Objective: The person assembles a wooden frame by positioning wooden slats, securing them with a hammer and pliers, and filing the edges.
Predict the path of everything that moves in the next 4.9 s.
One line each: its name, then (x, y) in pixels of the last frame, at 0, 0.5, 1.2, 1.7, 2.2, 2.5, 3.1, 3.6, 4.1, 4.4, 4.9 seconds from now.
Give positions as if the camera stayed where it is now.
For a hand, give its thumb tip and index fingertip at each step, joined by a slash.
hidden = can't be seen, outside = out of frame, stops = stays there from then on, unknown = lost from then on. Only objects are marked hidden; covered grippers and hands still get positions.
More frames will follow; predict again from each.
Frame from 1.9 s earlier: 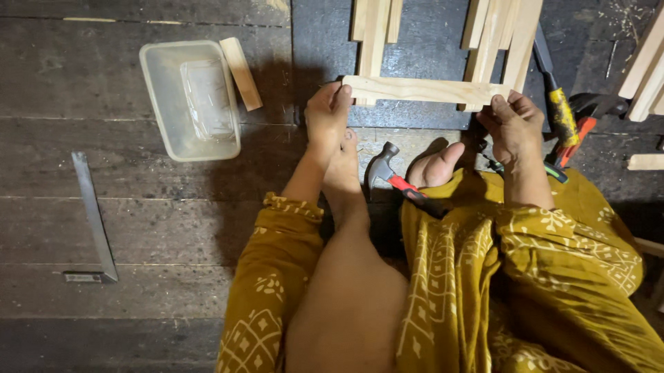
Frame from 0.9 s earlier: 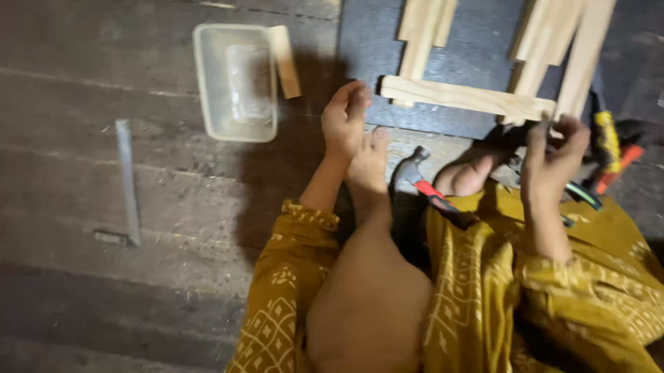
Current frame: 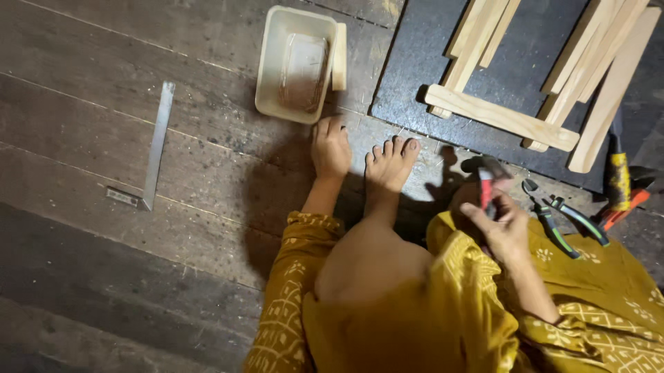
claw hammer with red and black grip: (487, 195) (536, 214) (609, 97) (571, 1) (601, 88) (632, 209) (571, 213) (563, 208) (563, 217) (574, 221) (576, 225)
left hand: (345, 129)/(341, 118) (366, 120)/(373, 112) (347, 229)/(341, 234) (389, 192)/(389, 188) (361, 152)/(366, 148) (397, 152)/(405, 148) (423, 159)/(435, 146) (426, 159)/(432, 148) (437, 167)/(434, 161) (521, 155)/(530, 144) (568, 139)/(572, 123)
right hand: (470, 207)/(481, 194) (525, 213)/(521, 221) (620, 69)/(613, 70) (560, 12)/(554, 17) (598, 91)/(600, 78) (641, 204)/(612, 205) (559, 214)/(552, 218) (549, 208)/(546, 216) (549, 216)/(545, 221) (558, 221)/(553, 225) (561, 225)/(555, 227)

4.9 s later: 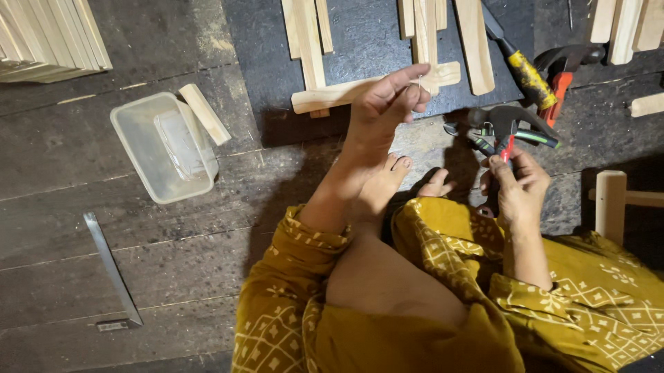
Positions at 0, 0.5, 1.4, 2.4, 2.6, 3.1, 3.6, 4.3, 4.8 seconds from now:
claw hammer with red and black grip: (503, 151) (504, 151) (502, 148) (499, 150) (499, 150) (493, 149) (489, 138) (489, 128) (492, 112)
left hand: (414, 92)/(420, 67) (417, 87)/(423, 84) (427, 79)/(429, 78) (420, 78)/(425, 80) (422, 78)/(424, 78) (423, 80)/(425, 78) (423, 80)/(426, 81) stops
right hand: (494, 156)/(490, 159) (494, 156)/(492, 159) (493, 154)/(493, 158) (491, 154)/(488, 159) (489, 156)/(488, 158) (487, 154)/(485, 151) (481, 142)/(482, 137) (483, 131)/(485, 117) (488, 113)/(482, 124)

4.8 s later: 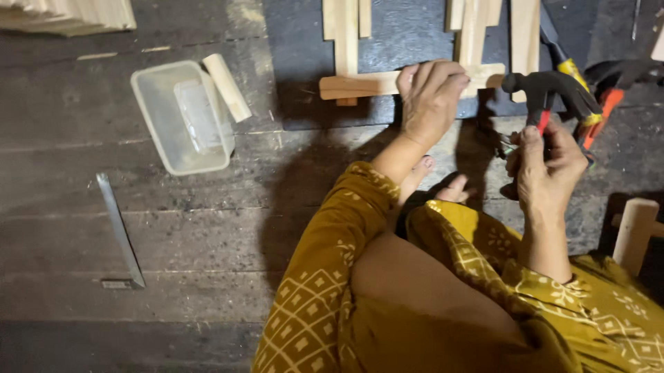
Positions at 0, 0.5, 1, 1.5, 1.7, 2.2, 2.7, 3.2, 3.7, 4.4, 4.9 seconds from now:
claw hammer with red and black grip: (537, 124) (550, 93) (526, 81) (526, 86) (543, 100) (548, 124) (544, 131) (531, 135) (509, 132) (533, 146) (525, 159)
left hand: (464, 83)/(469, 83) (464, 79)/(468, 83) (460, 80)/(464, 79) (447, 71)/(451, 70) (459, 69)/(461, 73) (465, 77)/(471, 84) (465, 77)/(469, 87) (467, 77)/(464, 91) (466, 75)/(466, 84) (443, 77)/(464, 68) (439, 74)/(451, 62)
right hand: (534, 126)/(524, 135) (528, 81)/(544, 87) (497, 81)/(517, 78) (504, 82)/(520, 79) (521, 95)/(535, 94) (529, 115)/(541, 118) (522, 122)/(535, 122) (514, 130)/(525, 133) (504, 121)/(502, 126) (536, 140)/(527, 139) (510, 163)/(514, 166)

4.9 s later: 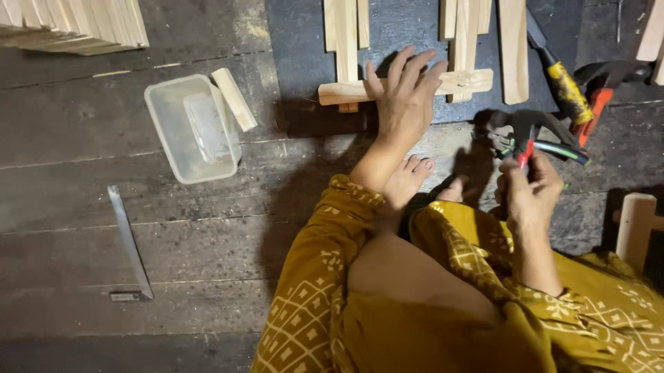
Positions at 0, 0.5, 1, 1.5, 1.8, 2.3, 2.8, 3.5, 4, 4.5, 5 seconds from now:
claw hammer with red and black grip: (522, 156) (524, 158) (528, 117) (538, 115) (492, 113) (494, 109) (494, 110) (521, 139) (548, 128) (583, 123) (568, 118)
left hand: (435, 78)/(445, 67) (438, 66)/(436, 32) (430, 78)/(426, 36) stops
right hand: (508, 161)/(511, 164) (516, 161)/(520, 138) (515, 125)/(514, 137) (526, 123)/(517, 125) (490, 123)/(490, 123) (492, 121)/(500, 107) (495, 121)/(496, 126) (511, 145)/(507, 153) (534, 126)/(532, 130) (567, 132)/(545, 147) (559, 127)/(540, 127)

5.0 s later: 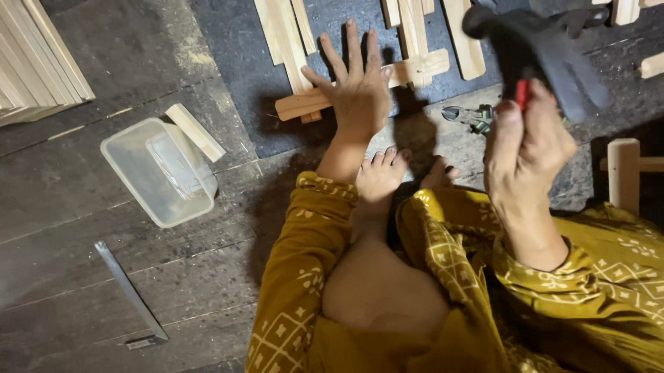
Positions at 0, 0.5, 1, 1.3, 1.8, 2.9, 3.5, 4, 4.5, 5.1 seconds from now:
claw hammer with red and black grip: (521, 98) (527, 95) (526, 88) (453, 100) (453, 97) (450, 100) (461, 93) (454, 99) (449, 109) (465, 93)
right hand: (513, 110)/(496, 110) (512, 107)/(495, 105) (514, 100)/(498, 90) (453, 107)/(454, 117) (451, 104)/(448, 113) (450, 107)/(450, 118) (461, 102)/(462, 114) (454, 107)/(456, 115) (448, 112)/(451, 121) (462, 102)/(461, 115)

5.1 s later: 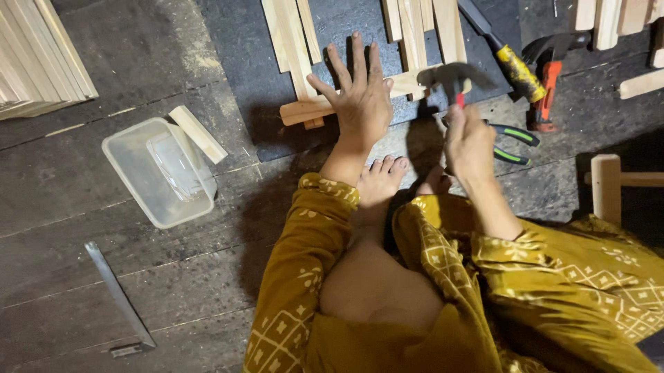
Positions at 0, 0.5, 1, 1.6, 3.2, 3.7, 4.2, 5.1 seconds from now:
claw hammer with red and black grip: (459, 103) (447, 108) (451, 112) (457, 100) (431, 150) (431, 150) (431, 150) (442, 142)
chisel with yellow handle: (505, 55) (505, 55) (505, 55) (505, 55) (583, 65) (585, 113) (526, 171) (526, 171)
left hand: (387, 76)/(370, 41) (386, 77)/(370, 41) (387, 78)/(370, 43) (387, 77)/(370, 41) (347, 111)/(331, 83) (258, 197)/(253, 186) (163, 181)/(165, 171) (275, 168)/(268, 157)
right hand: (456, 110)/(455, 123) (445, 116)/(444, 125) (448, 116)/(449, 127) (459, 112)/(460, 121) (569, 81)/(581, 73) (578, 111)/(575, 119) (484, 135)/(490, 124) (438, 151)/(450, 135)

